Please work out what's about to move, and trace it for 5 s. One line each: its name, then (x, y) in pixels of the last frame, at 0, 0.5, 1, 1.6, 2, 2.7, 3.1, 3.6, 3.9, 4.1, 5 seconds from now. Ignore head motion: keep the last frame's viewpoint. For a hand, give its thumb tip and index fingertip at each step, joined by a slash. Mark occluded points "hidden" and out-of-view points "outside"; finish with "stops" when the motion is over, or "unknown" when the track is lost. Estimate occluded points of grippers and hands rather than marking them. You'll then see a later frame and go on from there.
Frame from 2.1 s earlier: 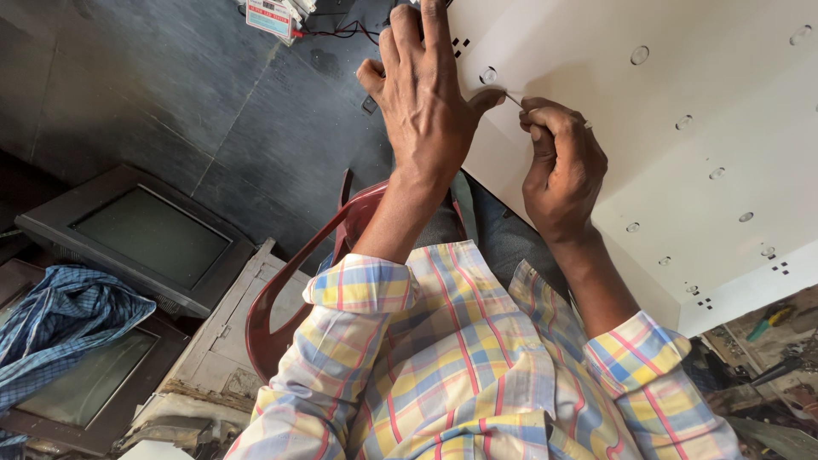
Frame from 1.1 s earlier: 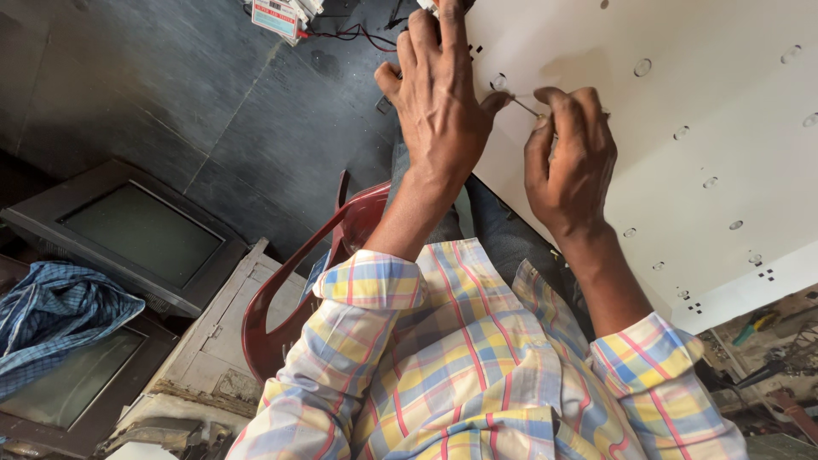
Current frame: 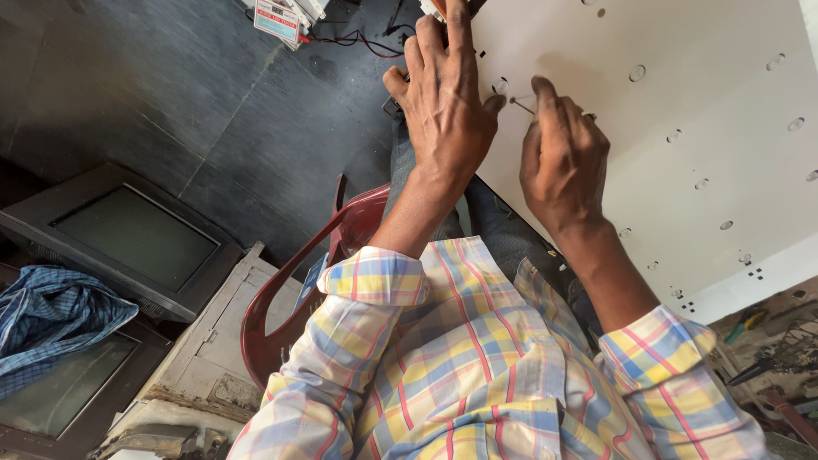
small yellow-handled screwdriver: (533, 114) (533, 112) (544, 115) (550, 129) (529, 117) (536, 123) (534, 130) (594, 168) (757, 298) (753, 358) hidden
left hand: (500, 99)/outside (497, 101)/outside (493, 103)/(455, 1) (504, 98)/outside (501, 99)/outside (491, 58)/(464, 7) (436, 32)/(438, 53) (466, 63)/(448, 59) (478, 79)/(463, 42) (572, 117)/(592, 84) (698, 289)/(724, 290)
right hand: (541, 121)/(540, 80) (540, 114)/(540, 77) (544, 115)/(562, 72) (532, 109)/(547, 111) (531, 121)/(536, 111) (532, 128)/(537, 99) (531, 127)/(530, 113) (580, 152)/(585, 128) (785, 278)/(784, 267) (773, 341)/(768, 333) (685, 328)/(704, 317)

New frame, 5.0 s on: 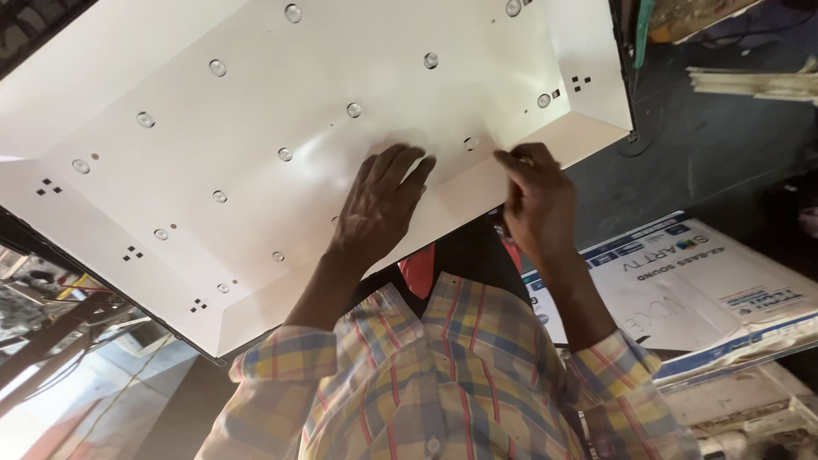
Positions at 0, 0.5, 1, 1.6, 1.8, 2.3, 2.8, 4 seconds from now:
small yellow-handled screwdriver: hidden hidden hidden outside (463, 72) hidden hidden hidden
left hand: (419, 187)/(428, 157) (421, 96)/(418, 45) (411, 38)/outside (409, 44)/outside (433, 47)/outside (531, 151)/(545, 95) (535, 146)/(552, 89) (506, 67)/(508, 5)
right hand: (517, 172)/(499, 154) (460, 72)/(459, 59) (432, 10)/outside (429, 23)/outside (451, 91)/(443, 61) (567, 97)/(633, 43) (554, 104)/(619, 33) (527, 17)/outside

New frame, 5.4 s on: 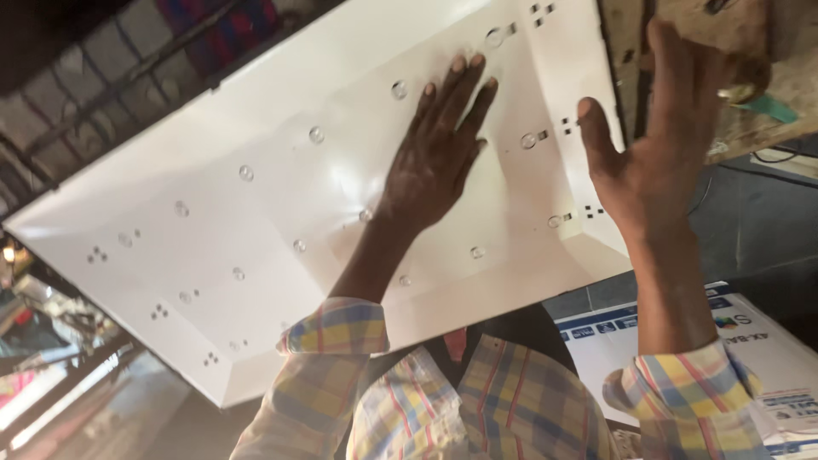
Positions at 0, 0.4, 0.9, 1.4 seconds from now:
small yellow-handled screwdriver: hidden (437, 173) (438, 195) (461, 247)
left hand: (481, 141)/(487, 79) (393, 201)/(386, 191) (391, 232)/(367, 196) (443, 337)/(421, 280)
right hand: (564, 115)/(633, 40) (425, 192)/(419, 187) (424, 213)/(420, 208) (453, 272)/(443, 262)

